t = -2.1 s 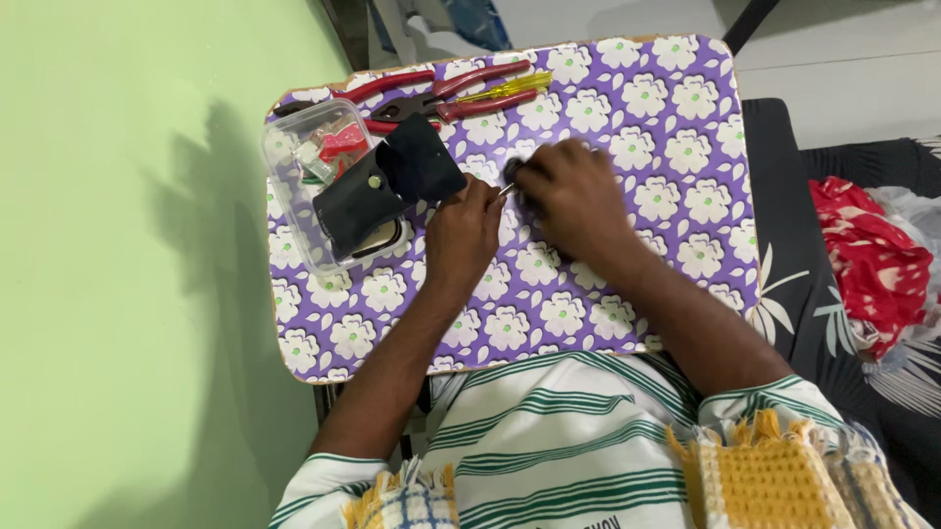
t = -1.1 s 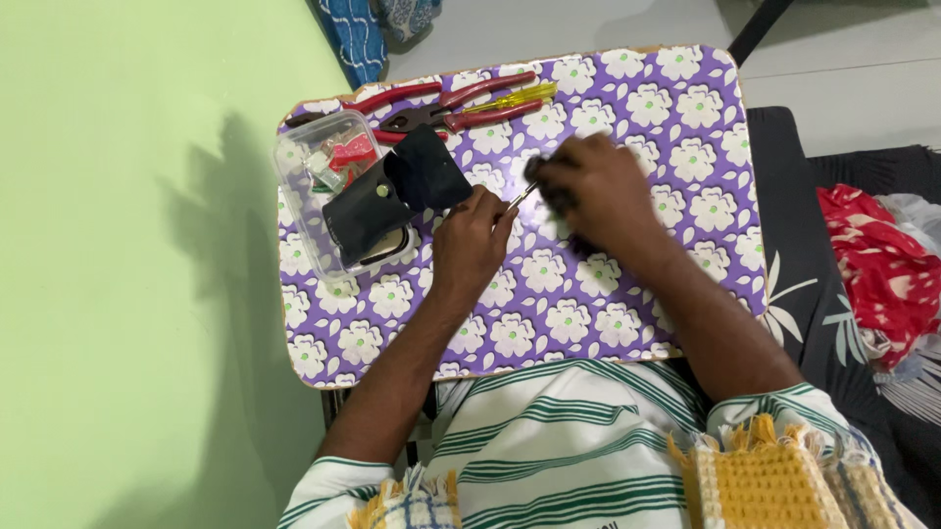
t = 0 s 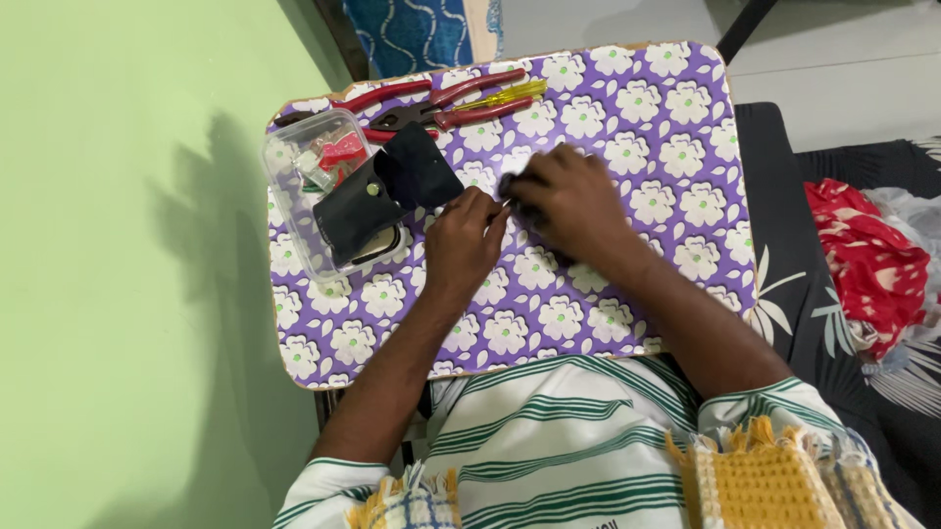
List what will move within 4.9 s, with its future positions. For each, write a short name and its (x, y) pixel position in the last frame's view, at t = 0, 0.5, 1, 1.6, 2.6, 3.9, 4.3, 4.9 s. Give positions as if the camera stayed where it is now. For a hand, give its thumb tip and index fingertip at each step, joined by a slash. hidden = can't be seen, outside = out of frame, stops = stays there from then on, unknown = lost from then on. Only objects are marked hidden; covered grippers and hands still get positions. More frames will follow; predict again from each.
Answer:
black cloth rag: (529, 216) (523, 220) (549, 187) (548, 189) (519, 216) (521, 218) (547, 192) (517, 215)
left hand: (509, 211)/(495, 214) (504, 210)/(488, 208) (502, 208)/(490, 211) (501, 204)/(490, 207) (501, 205)/(490, 209) (503, 206)/(491, 208) (497, 204)/(496, 202) (494, 204)/(493, 189)
right hand: (526, 215)/(515, 189) (537, 222)/(511, 192) (547, 184)/(530, 156) (548, 188)/(533, 158) (529, 220)/(509, 192) (531, 223)/(509, 192) (551, 192)/(537, 159) (528, 216)/(509, 186)

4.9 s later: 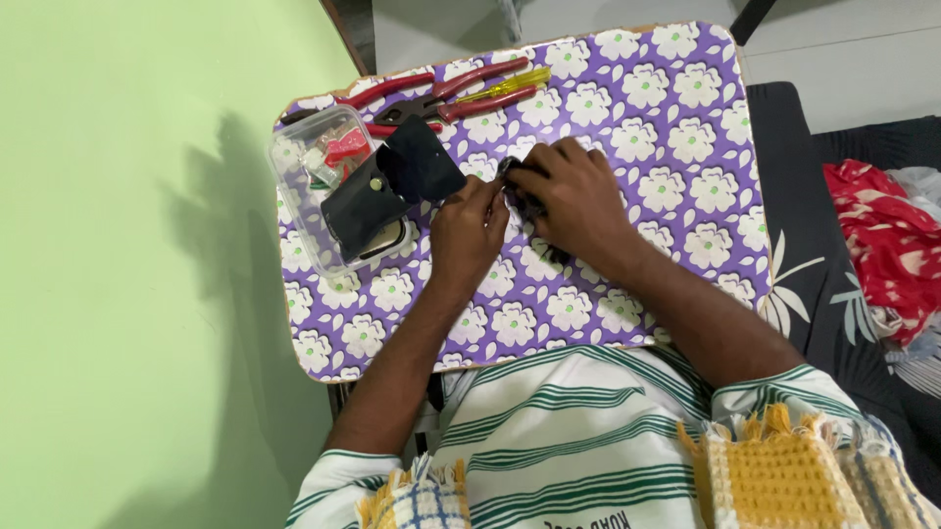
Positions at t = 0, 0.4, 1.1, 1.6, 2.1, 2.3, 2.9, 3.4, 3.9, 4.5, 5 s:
thin metal screwdriver: (500, 188) (509, 187) (518, 182) (510, 190) (491, 202) (513, 180) (503, 192) (500, 199) (517, 181) (502, 199) (511, 190)
black cloth rag: (526, 207) (532, 203) (557, 175) (536, 193) (526, 210) (573, 168) (525, 205) (530, 211) (565, 174) (530, 213) (543, 198)
left hand: (502, 196)/(501, 182) (508, 194)/(507, 181) (507, 197)/(504, 197) (501, 201)/(500, 193) (503, 197)/(495, 193) (503, 197)/(496, 194) (507, 198)/(495, 203) stops
right hand: (537, 208)/(517, 177) (544, 205)/(522, 174) (558, 167)/(547, 147) (542, 190)/(526, 167) (542, 213)/(515, 184) (573, 165)/(563, 136) (531, 200)/(515, 174) (535, 212)/(513, 187) (567, 170)/(550, 140) (539, 217)/(512, 183) (544, 196)/(521, 168)

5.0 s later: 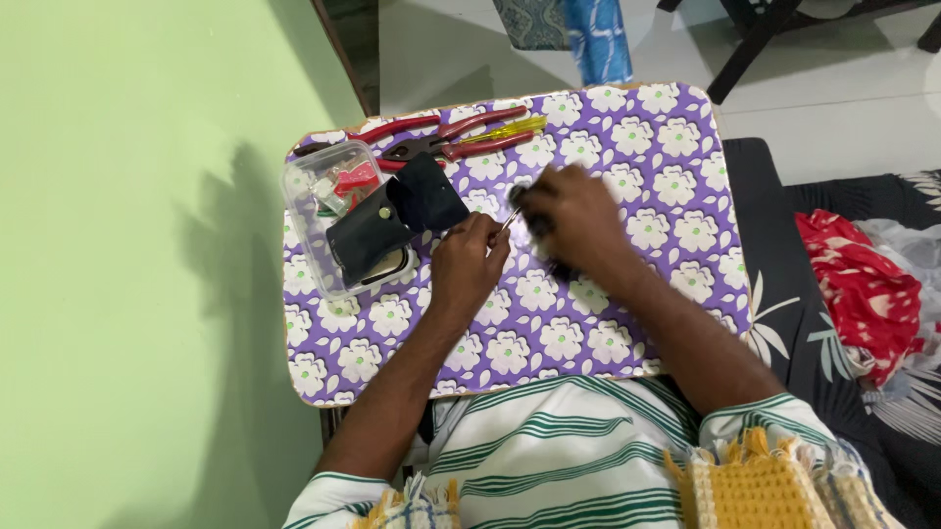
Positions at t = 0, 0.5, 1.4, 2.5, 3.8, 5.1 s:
thin metal screwdriver: (510, 219) (515, 217) (518, 213) (507, 221) (507, 223) (512, 189)
black cloth rag: (540, 228) (560, 208) (550, 213) (530, 234) (529, 236) (562, 203)
left hand: (506, 235)/(496, 235) (506, 235)/(498, 235) (507, 234)/(502, 235) (504, 231)/(502, 228) (504, 234)/(500, 233) (487, 211)/(494, 225)
right hand: (541, 226)/(520, 199) (567, 208)/(547, 177) (551, 208)/(537, 185) (538, 223)/(525, 193) (535, 237)/(513, 212) (561, 169)/(570, 145)

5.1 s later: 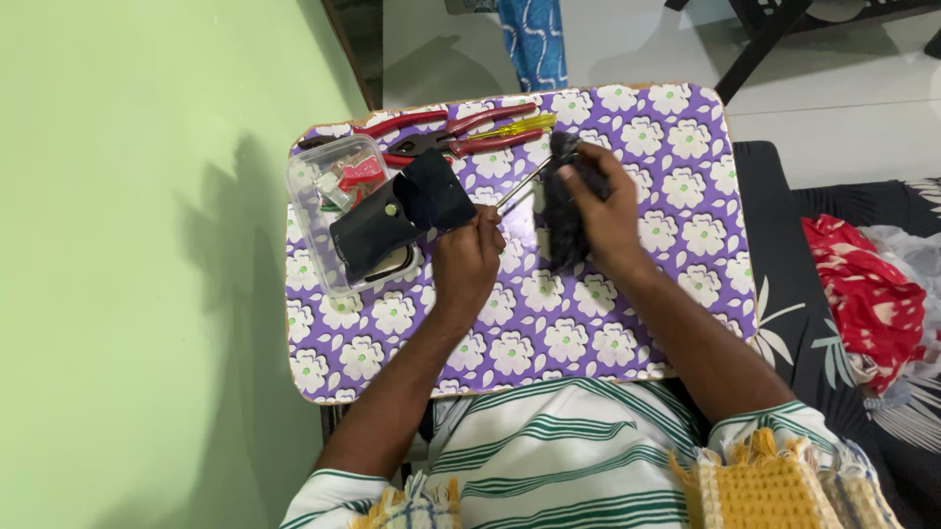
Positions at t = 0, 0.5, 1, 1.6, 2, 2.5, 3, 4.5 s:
thin metal screwdriver: (516, 190) (521, 184) (526, 187) (533, 194) (523, 218) (521, 216) (506, 221) (524, 223)
black cloth rag: (566, 206) (563, 205) (547, 242) (546, 252) (561, 205) (559, 208) (536, 228) (565, 207)
left hand: (491, 211)/(496, 225) (505, 218)/(507, 228) (506, 225)/(504, 230) (508, 227)/(508, 228) (516, 223)/(512, 206) (510, 224)/(493, 240) (511, 223)/(500, 227) (515, 244)/(509, 242)
right hand: (567, 171)/(577, 147) (569, 168)/(573, 152) (533, 211)/(522, 183) (532, 213)/(519, 197) (566, 211)/(547, 175) (560, 211)/(542, 181) (548, 231)/(526, 196) (559, 200)/(547, 172)

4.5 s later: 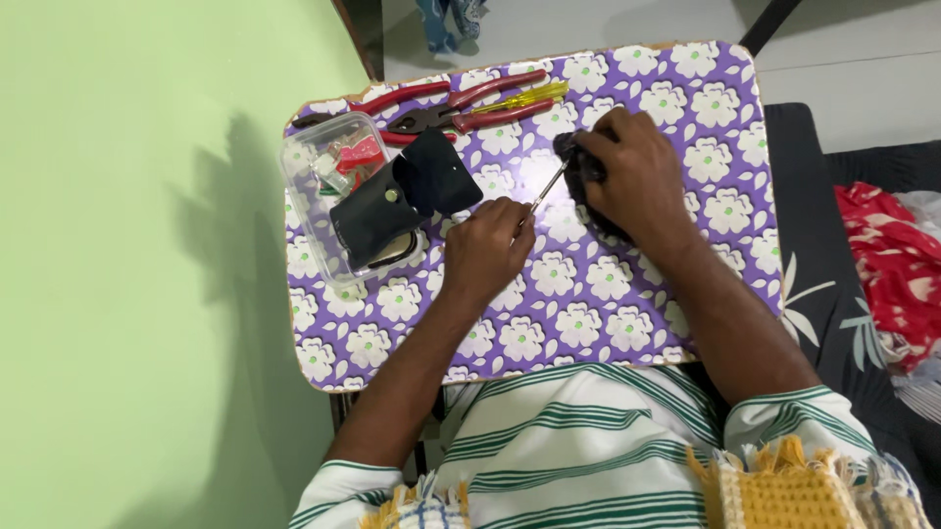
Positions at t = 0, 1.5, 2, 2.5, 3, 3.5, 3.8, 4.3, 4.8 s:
thin metal screwdriver: (540, 198) (524, 208) (537, 197) (535, 191) (520, 208) (526, 204) (517, 194) (536, 195) (527, 197)
black cloth rag: (584, 181) (548, 218) (588, 192) (595, 189) (547, 223) (556, 207) (546, 218) (575, 197) (560, 198)
right hand: (577, 173)/(564, 144) (557, 217)/(536, 176) (590, 188)/(575, 147) (599, 171)/(589, 134) (555, 216)/(531, 184) (559, 206)/(536, 175) (559, 214)/(530, 183) (571, 193)/(551, 158) (556, 191)/(546, 161)

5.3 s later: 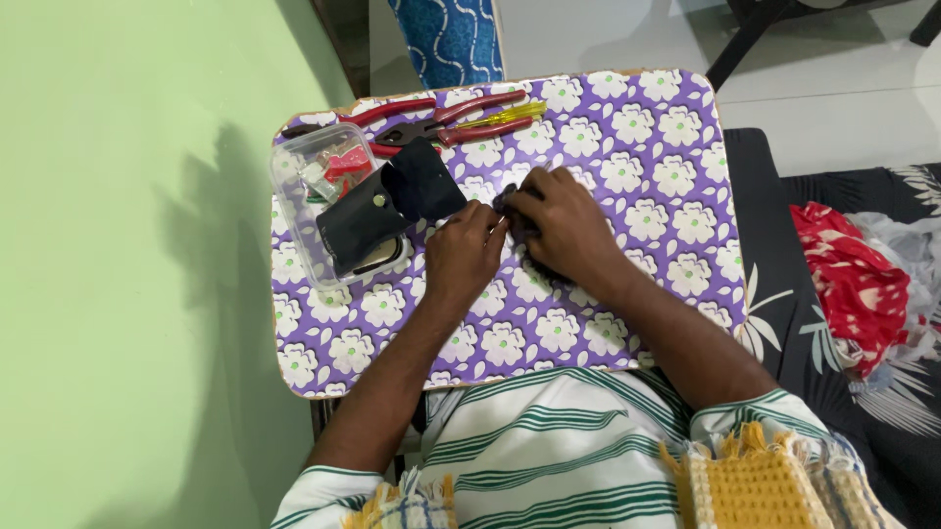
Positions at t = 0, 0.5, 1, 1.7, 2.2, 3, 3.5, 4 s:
thin metal screwdriver: (498, 220) (511, 210) (518, 206) (515, 207) (509, 207) (506, 214) (499, 218) (516, 204)
black cloth rag: (523, 229) (542, 212) (558, 198) (558, 202) (536, 214) (530, 220) (526, 228) (557, 208)
right hand: (528, 220)/(513, 195) (539, 205)/(523, 183) (553, 192)/(535, 169) (550, 196)/(532, 174) (537, 206)/(519, 185) (533, 216)/(514, 193) (530, 223)/(508, 201) (550, 201)/(530, 176)

